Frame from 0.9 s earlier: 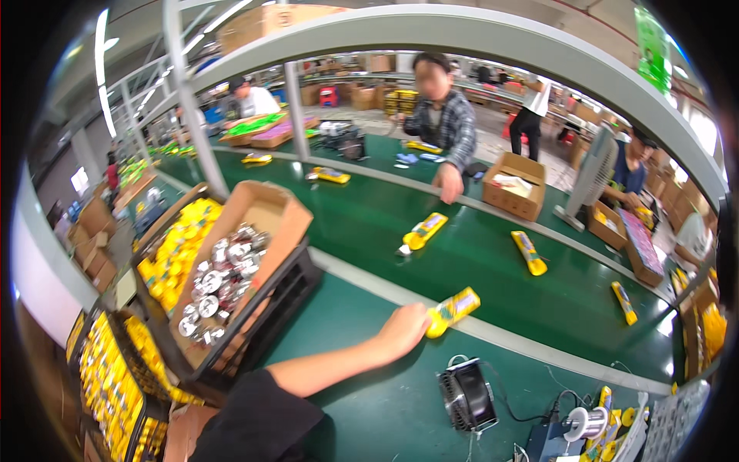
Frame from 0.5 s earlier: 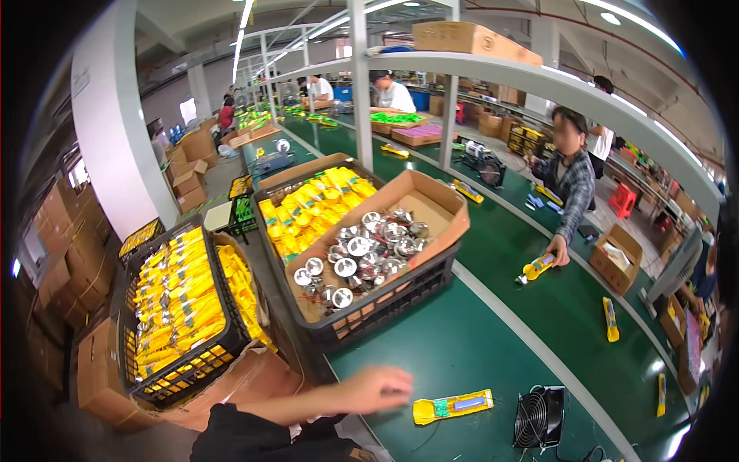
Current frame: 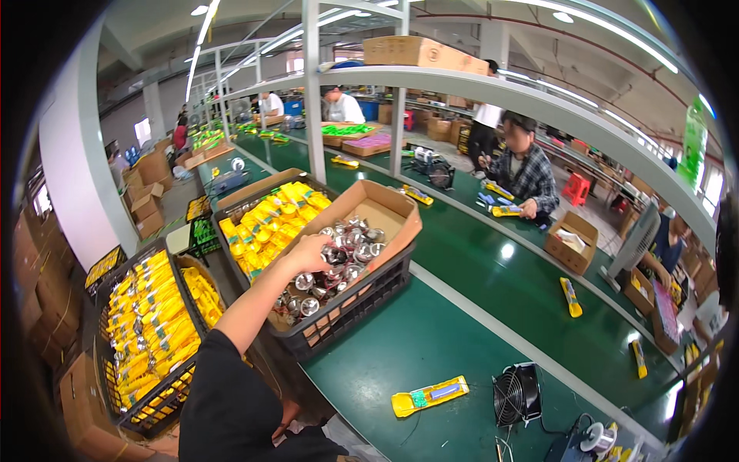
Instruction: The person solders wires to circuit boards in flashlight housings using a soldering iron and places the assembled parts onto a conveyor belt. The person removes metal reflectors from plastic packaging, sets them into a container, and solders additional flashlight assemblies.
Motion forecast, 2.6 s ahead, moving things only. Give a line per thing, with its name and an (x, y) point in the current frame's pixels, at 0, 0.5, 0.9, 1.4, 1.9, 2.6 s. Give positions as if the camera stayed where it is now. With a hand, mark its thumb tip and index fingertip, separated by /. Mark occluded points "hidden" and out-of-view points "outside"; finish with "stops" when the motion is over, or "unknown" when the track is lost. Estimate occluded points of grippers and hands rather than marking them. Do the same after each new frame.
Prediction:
handful of metal reflectors: hidden (320, 232) (383, 341) (376, 339) (368, 359) (368, 359)
soldering iron: (499, 449) (502, 456) (495, 456) outside outside outside
left hand: (328, 265)/(330, 242) (335, 238)/(334, 233) (391, 338)/(389, 332) (372, 331)/(375, 325) (389, 340)/(398, 335) (411, 342)/(410, 339)

